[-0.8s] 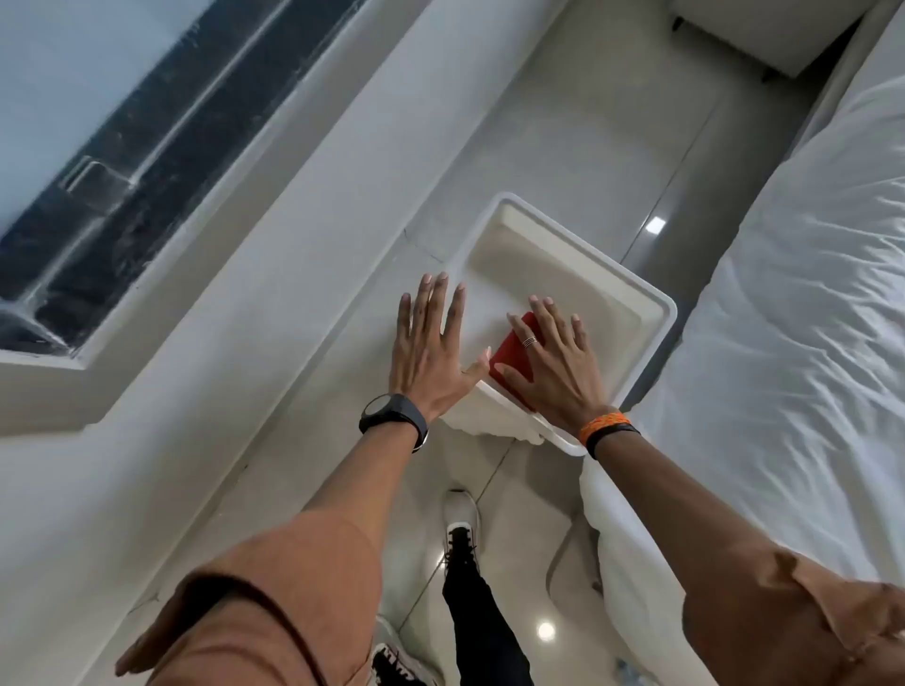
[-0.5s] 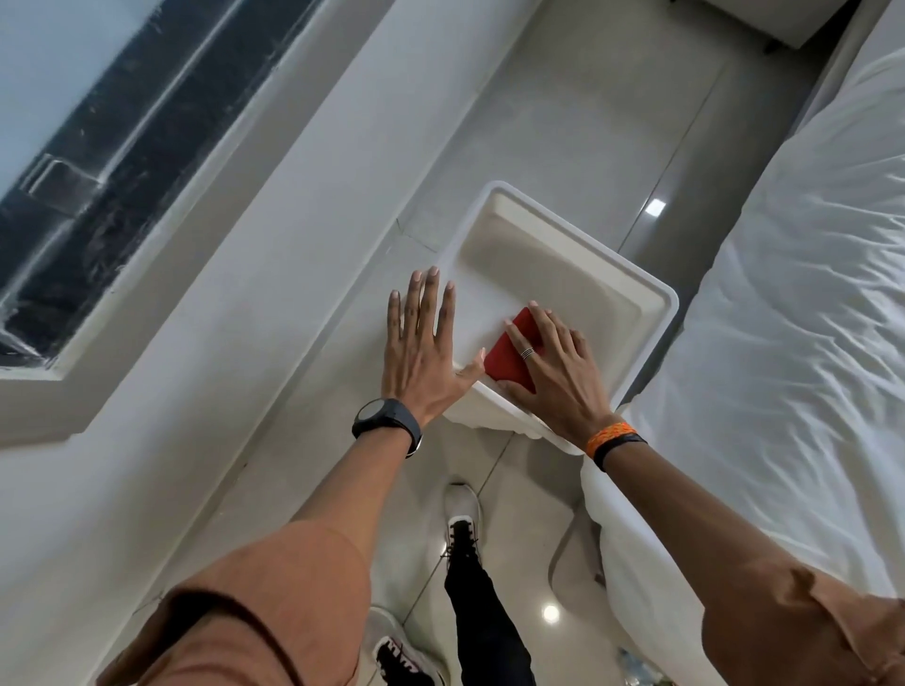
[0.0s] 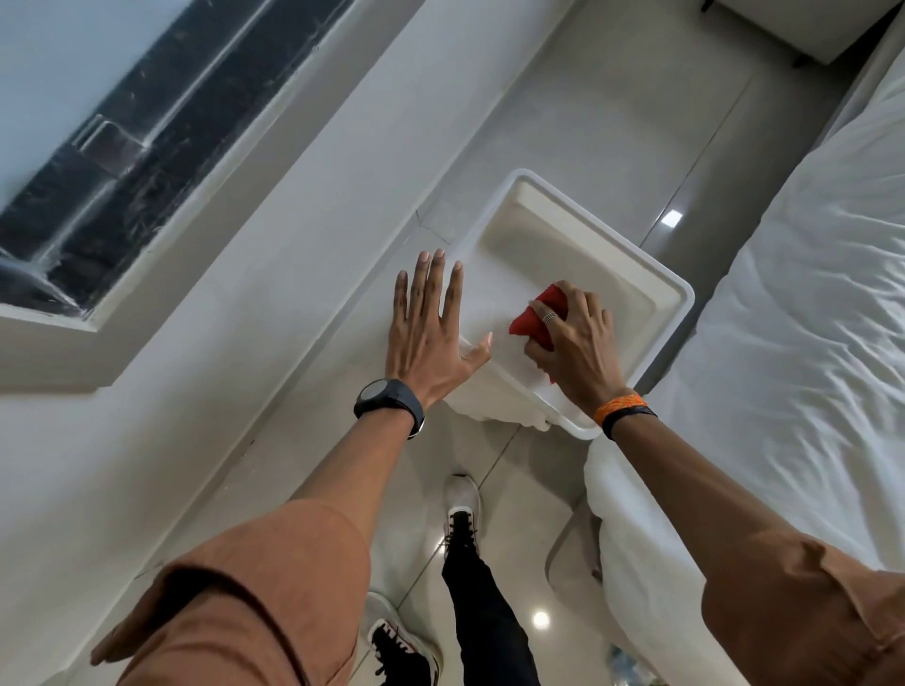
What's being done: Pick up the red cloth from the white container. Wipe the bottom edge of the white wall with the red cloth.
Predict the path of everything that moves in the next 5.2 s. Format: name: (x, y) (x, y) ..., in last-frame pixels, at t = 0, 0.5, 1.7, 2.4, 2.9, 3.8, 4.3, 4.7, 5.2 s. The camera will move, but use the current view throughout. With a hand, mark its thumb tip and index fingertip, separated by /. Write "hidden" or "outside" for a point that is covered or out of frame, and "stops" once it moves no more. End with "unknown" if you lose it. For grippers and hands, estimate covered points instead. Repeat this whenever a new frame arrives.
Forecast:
red cloth: (543, 322) (354, 377) (262, 447) (231, 487) (224, 494) (240, 477) (230, 492) (233, 484) (257, 455)
left hand: (484, 332)/(449, 261) (329, 424)/(278, 363) (173, 491)/(157, 471) (172, 487)/(158, 470) stops
right hand: (534, 343)/(545, 309) (349, 409)/(345, 361) (248, 463)/(262, 439) (222, 505)/(227, 485) (219, 511)/(224, 498) (236, 489)/(236, 473) (226, 504)/(226, 491) (230, 497)/(230, 487) (251, 464)/(255, 452)

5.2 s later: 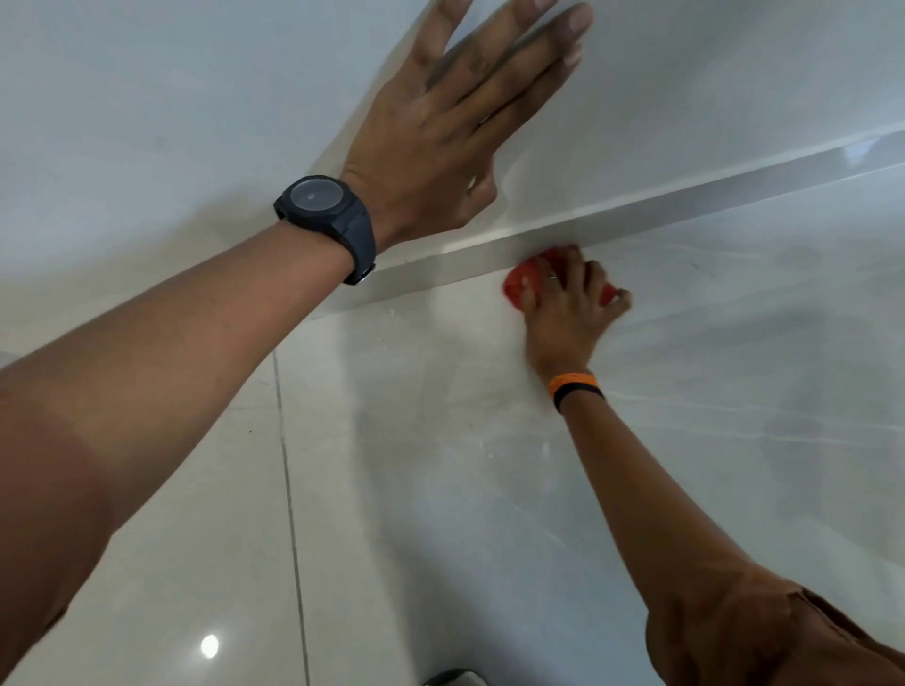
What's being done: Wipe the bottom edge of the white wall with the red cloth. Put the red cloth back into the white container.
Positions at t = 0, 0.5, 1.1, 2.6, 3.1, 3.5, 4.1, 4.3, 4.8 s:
red cloth: (554, 279) (424, 317) (434, 315) (393, 332) (545, 283) (488, 354) hidden hidden hidden
left hand: (481, 129)/(552, 24) (510, 151)/(568, 42) unknown
right hand: (533, 286)/(544, 275) (406, 338)/(414, 316) (407, 340)/(416, 318) (375, 363)/(378, 335) (516, 307)/(534, 286) (486, 352)/(487, 302) unknown

